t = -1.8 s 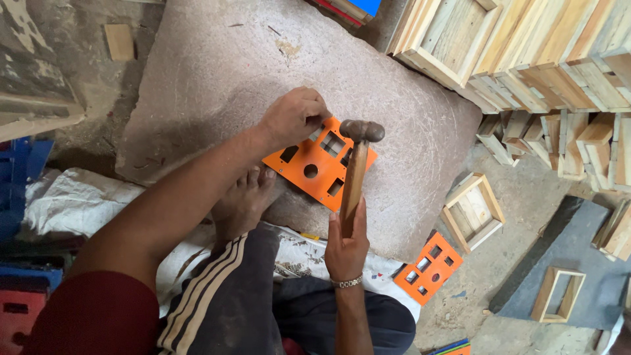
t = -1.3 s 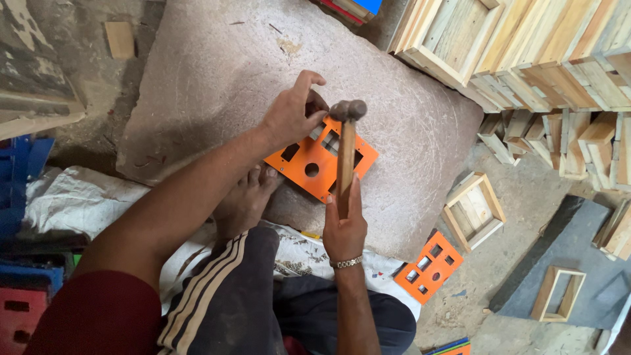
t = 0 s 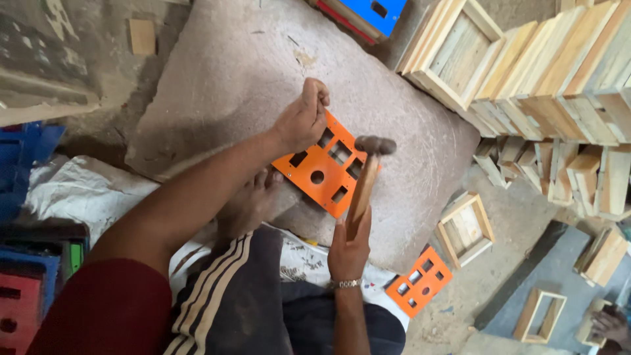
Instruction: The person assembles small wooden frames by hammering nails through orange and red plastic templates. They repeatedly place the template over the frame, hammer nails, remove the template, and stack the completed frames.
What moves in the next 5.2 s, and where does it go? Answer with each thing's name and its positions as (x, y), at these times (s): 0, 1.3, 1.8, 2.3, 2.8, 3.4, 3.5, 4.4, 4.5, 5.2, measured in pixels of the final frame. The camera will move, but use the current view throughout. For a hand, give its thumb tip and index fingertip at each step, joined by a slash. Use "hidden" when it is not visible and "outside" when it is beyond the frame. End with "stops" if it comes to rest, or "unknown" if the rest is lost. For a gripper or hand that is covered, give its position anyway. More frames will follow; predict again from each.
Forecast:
wooden-handled hammer: (366, 184) (386, 253) (387, 254) (387, 260) (384, 262) (385, 265) (387, 265) (552, 336) (481, 293) (369, 264)
wooden box with orange faceplate: (325, 165) (380, 199) (407, 123) outside outside stops
shallow wooden frame: (459, 52) (459, 52) (459, 52) (459, 52) (457, 61) (355, 179) (355, 177) (370, 162) (369, 163) (386, 158)
left hand: (319, 110)/(322, 97) (324, 185)/(333, 190) (336, 141)/(346, 142) (378, 12)/outside (422, 88)/(424, 81) (383, 157)/(387, 151) (385, 153)/(389, 148) (384, 160)/(388, 151) (384, 159)/(386, 151) (366, 153)/(371, 134)
right hand: (340, 218)/(368, 200) (357, 268)/(371, 257) (357, 270)/(371, 258) (356, 273)/(370, 263) (357, 274)/(361, 268) (362, 278)/(362, 275) (362, 277)/(363, 275) (443, 317)/(467, 313) (426, 296)/(453, 296) (341, 299)/(365, 279)

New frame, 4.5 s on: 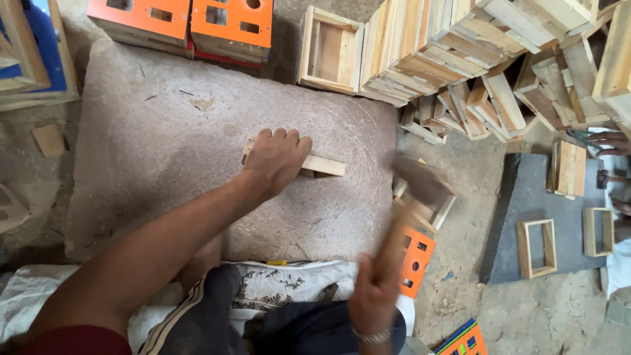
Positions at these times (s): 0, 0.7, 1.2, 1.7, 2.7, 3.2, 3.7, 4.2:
wooden-handled hammer: (397, 232) (325, 253) (317, 202) (359, 248) (342, 243) stops
shallow wooden frame: (295, 164) (307, 154) (341, 166) (286, 174) (275, 186) (274, 189) stops
orange plastic template: (412, 261) (412, 261) (412, 261) (412, 261) (416, 248) (287, 187) (285, 188) (276, 188)
left hand: (295, 154)/(294, 148) (283, 157)/(279, 138) (302, 159)/(298, 152) (268, 169)/(263, 164) (269, 228)/(279, 215) (244, 166)/(243, 161) (243, 160)/(243, 152) (245, 158)/(248, 143)
right hand: (367, 257)/(387, 246) (316, 295)/(334, 268) (316, 249)/(334, 221) (342, 268)/(342, 264) (396, 258)/(399, 262) (286, 233)/(292, 219) (295, 237)/(308, 200) (295, 237)/(304, 199)

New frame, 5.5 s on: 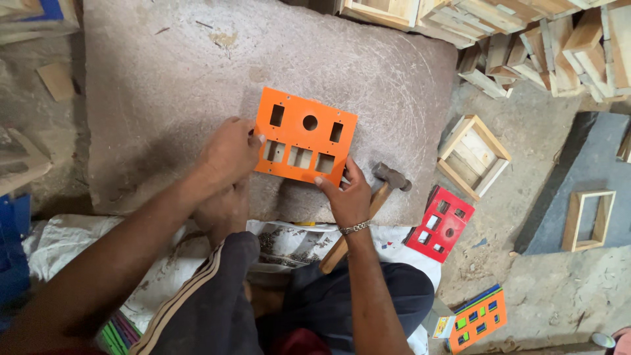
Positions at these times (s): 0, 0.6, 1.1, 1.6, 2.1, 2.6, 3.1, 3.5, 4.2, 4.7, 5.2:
wooden-handled hammer: (373, 207) (373, 207) (373, 214) (376, 210) (376, 208) (380, 211) (383, 194) (367, 156) (370, 154) (384, 157) (359, 146)
left hand: (258, 137)/(255, 132) (291, 249)/(292, 247) (286, 250)/(284, 245) (320, 220)/(324, 219) (335, 107)/(341, 104) (337, 107)/(340, 107) (338, 109)/(344, 99) (336, 110)/(336, 71) (336, 110)/(333, 69) (330, 107)/(329, 70) (322, 102)/(323, 77)
right hand: (318, 179)/(336, 155) (364, 214)/(390, 200) (354, 232)/(361, 226) (356, 228)/(361, 221) (355, 227)/(360, 221) (363, 227)/(357, 221) (360, 223)/(375, 210) (353, 192)/(378, 166) (353, 191)/(377, 166) (371, 199)/(401, 176) (351, 185)/(374, 162)

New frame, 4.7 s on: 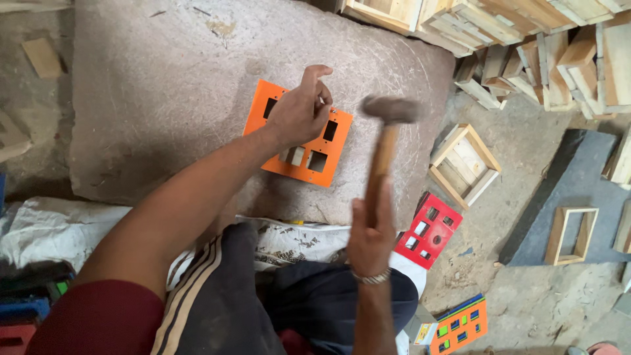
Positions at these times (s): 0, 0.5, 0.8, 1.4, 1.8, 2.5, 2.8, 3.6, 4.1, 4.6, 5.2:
wooden-handled hammer: (382, 158) (359, 146) (372, 179) (365, 216) (367, 213) (368, 208) (369, 208) (373, 206) (330, 146) (320, 125) (421, 120)
left hand: (325, 108)/(327, 70) (317, 102)/(320, 77) (317, 105)/(323, 79) (277, 245)/(274, 242) (277, 243)/(275, 241) (308, 169)/(306, 168) (283, 94)/(287, 88) (289, 91)/(293, 89) (284, 89)/(282, 55) (281, 87)/(270, 46) (272, 85)/(265, 50)
right hand: (362, 201)/(393, 179) (342, 187)/(366, 165) (347, 212)/(377, 193) (353, 231)/(375, 213) (353, 229)/(375, 212) (354, 228)/(376, 209) (354, 228)/(376, 209) (343, 235)/(374, 215) (314, 188)/(334, 160) (310, 170)/(325, 140) (355, 181)/(386, 157)

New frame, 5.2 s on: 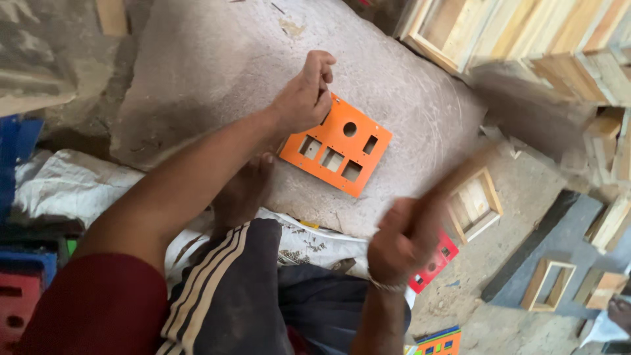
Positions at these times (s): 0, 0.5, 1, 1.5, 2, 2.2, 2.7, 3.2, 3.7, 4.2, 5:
wooden-handled hammer: (473, 163) (375, 165) (326, 240) (400, 220) (368, 249) (367, 248) (423, 221) (399, 207) (373, 249) (372, 240) (375, 243)
shallow wooden frame: (335, 146) (334, 147) (330, 148) (339, 161) (351, 159) (372, 141) (374, 137) (370, 137) (337, 137) stops
orange plastic template: (336, 141) (336, 142) (331, 144) (340, 159) (351, 158) hidden hidden hidden (337, 136) stops
left hand: (326, 95)/(331, 63) (320, 90)/(328, 68) (339, 121)/(332, 102) (338, 144)/(341, 136) (359, 143)/(371, 128) (377, 148)/(388, 134) (378, 164)/(376, 133) (376, 162)/(371, 130) (358, 155)/(363, 125) (268, 258)/(272, 255) (368, 127)/(369, 120)
right hand: (395, 204)/(430, 188) (348, 198)/(375, 178) (305, 271)/(331, 247) (369, 237)/(401, 226) (343, 263)/(373, 252) (343, 262)/(373, 251) (379, 254)/(414, 244) (364, 244)/(399, 229) (358, 263)/(382, 248) stops

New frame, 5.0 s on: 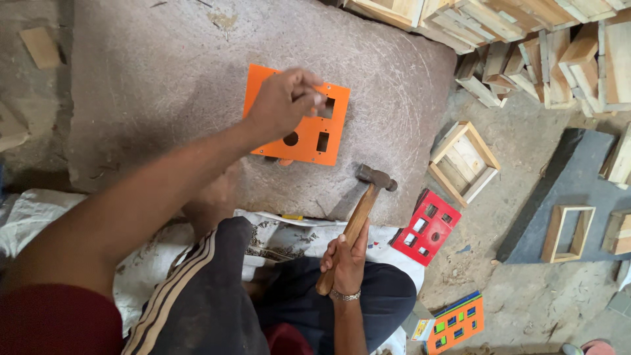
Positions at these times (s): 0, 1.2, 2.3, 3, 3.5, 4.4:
wooden-handled hammer: (359, 218) (354, 168) (347, 123) (340, 116) (341, 134) (354, 208)
left hand: (319, 99)/(320, 92) (323, 82)/(327, 77) (320, 82)/(318, 48) (310, 74)/(308, 48) (309, 74)/(308, 49) (269, 234)/(269, 229)
right hand: (342, 237)/(367, 217) (334, 205)/(362, 181) (332, 167)/(354, 139) (333, 159)/(355, 132) (326, 173)/(346, 146) (335, 231)/(359, 212)

